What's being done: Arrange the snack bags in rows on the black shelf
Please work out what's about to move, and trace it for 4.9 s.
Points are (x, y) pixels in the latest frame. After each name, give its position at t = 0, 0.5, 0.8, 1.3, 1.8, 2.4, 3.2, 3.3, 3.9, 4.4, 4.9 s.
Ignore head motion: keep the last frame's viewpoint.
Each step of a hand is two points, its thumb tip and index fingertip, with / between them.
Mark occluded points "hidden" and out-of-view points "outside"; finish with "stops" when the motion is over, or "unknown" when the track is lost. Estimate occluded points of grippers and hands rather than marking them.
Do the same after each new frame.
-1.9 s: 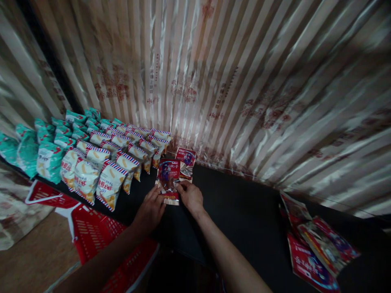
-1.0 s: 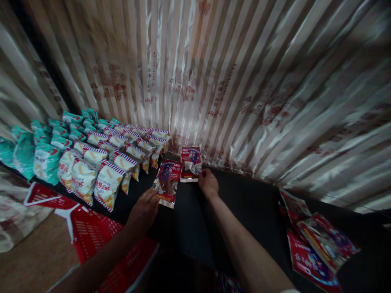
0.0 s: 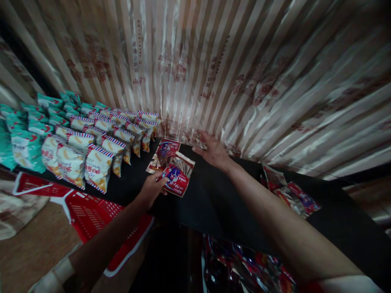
red foil snack packet: (163, 155) (163, 155) (163, 155) (163, 155) (166, 148) (165, 141) hidden hidden hidden hidden hidden
red foil snack packet: (178, 173) (175, 180) (175, 182) (192, 185) (202, 167) (180, 155) (166, 148) (166, 148) (166, 143) (167, 143) (162, 144)
left hand: (169, 178)/(169, 178) (168, 187)/(166, 182) (168, 190)/(167, 184) (176, 167)/(181, 163) (171, 164)/(168, 151) (163, 146)/(163, 142) (157, 150)/(159, 147) (157, 150)/(159, 147) (161, 150)/(162, 142) (164, 150)/(165, 143) (187, 163)/(189, 158)
right hand: (194, 149)/(194, 134) (191, 181)/(192, 187) (191, 184)/(189, 187) (193, 180)/(195, 182) (203, 162)/(205, 164) (181, 148)/(183, 152) (167, 152)/(170, 147) (167, 152)/(169, 148) (169, 150)/(170, 142) (171, 150)/(171, 142) (229, 171)/(228, 161)

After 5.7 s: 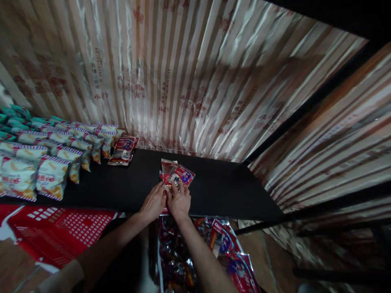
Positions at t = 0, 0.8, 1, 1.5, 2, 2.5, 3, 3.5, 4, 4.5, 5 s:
red foil snack packet: (181, 177) (167, 183) (159, 184) (142, 186) (130, 186) (126, 181) (126, 178) (115, 187) (109, 178) (120, 169) (124, 152)
red foil snack packet: (169, 168) (162, 173) stops
left hand: (163, 196)/(167, 190) (158, 191)/(154, 186) (148, 188)/(146, 188) (129, 179)/(130, 179) (116, 170)/(117, 169) (115, 179)/(114, 176) (96, 178)/(101, 178) (93, 182)/(96, 181) (95, 166)/(98, 164) (106, 166)/(105, 158) (111, 159)/(116, 152)
right hand: (169, 191)/(172, 182) (158, 200)/(155, 189) (145, 209)/(146, 192) (146, 186)/(149, 172) (128, 179)/(132, 180) (124, 173)/(130, 175) (127, 175)/(127, 178) (112, 189)/(108, 196) (110, 180)/(116, 176) (118, 167)/(122, 171) (123, 154)/(126, 154)

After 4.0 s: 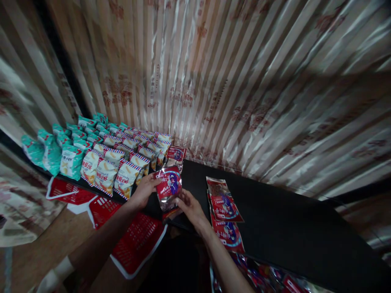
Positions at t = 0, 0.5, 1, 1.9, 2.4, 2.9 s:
red foil snack packet: (169, 191) (174, 179) (174, 161) (174, 156) stops
left hand: (164, 180)/(163, 176) (164, 178)/(162, 169) (168, 170)/(171, 164) (173, 175)/(172, 165) (171, 172)/(174, 162) (171, 173)/(172, 162)
right hand: (177, 198)/(178, 192) (178, 182)/(179, 185) (176, 166)/(177, 166) (176, 164)/(183, 163) (177, 164)/(184, 157) (174, 165)/(178, 156)

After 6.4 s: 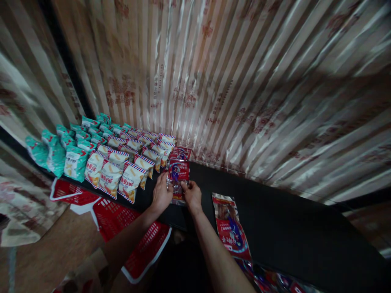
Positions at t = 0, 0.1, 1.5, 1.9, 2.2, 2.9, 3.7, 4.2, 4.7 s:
red foil snack packet: (178, 180) (178, 175) (177, 163) (176, 164) (174, 168) stops
red foil snack packet: (230, 225) (230, 225) (230, 225) (230, 225) (230, 225) (225, 220) (217, 207) (207, 215) (189, 197)
left hand: (170, 186)/(169, 172) (171, 183)/(173, 170) (176, 175)/(177, 167) (176, 175)/(176, 166) (184, 183)/(186, 175) (227, 259)/(225, 234) (210, 232)/(210, 216) (202, 231)/(203, 215) (182, 213)/(187, 200)
right hand: (183, 182)/(184, 184) (182, 177)/(184, 179) (183, 167)/(184, 164) (184, 171)/(186, 168) (200, 184)/(200, 177) (230, 230)/(228, 225) (224, 213)/(227, 204) (210, 218)/(213, 217) (191, 201)/(193, 202)

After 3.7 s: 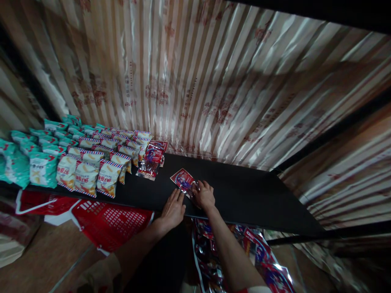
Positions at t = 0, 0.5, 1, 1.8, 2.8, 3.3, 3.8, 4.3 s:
red foil snack packet: (188, 186) (180, 192) (165, 181) (154, 166) (152, 171) (153, 169) (149, 171) (149, 171)
basket of red snack packets: (238, 260) (238, 260) (238, 260) (238, 260) (238, 260) (238, 260) (238, 260) (235, 268)
left hand: (184, 206)/(184, 194) (177, 207)/(178, 194) (159, 195)/(163, 184) (148, 175)/(150, 167) (157, 158)/(155, 152) (158, 157)/(154, 151) (194, 213)/(200, 212) outside/(209, 276)
right hand: (195, 189)/(198, 183) (184, 196)/(187, 195) (167, 185)/(169, 185) (154, 169)/(158, 168) (157, 169)/(161, 166) (160, 172)/(162, 166) (222, 188)/(220, 182) (274, 267)/(284, 267)

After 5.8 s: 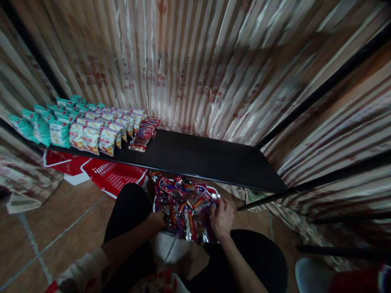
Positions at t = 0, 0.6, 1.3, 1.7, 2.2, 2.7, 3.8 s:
red foil snack packet: hidden hidden (170, 187) (169, 177) (166, 172) (161, 166) (147, 151)
left hand: (165, 224)/(165, 224) (169, 209)/(170, 211) (169, 177)/(167, 181) (169, 174)/(168, 175) (167, 168)/(168, 170) (162, 157)/(161, 157) (149, 140)/(149, 142)
right hand: (212, 204)/(215, 198) (188, 187)/(186, 187) (172, 197)/(170, 190) (178, 175)/(179, 174) (171, 171)/(174, 170) (165, 161)/(169, 160) (148, 150)/(152, 150)

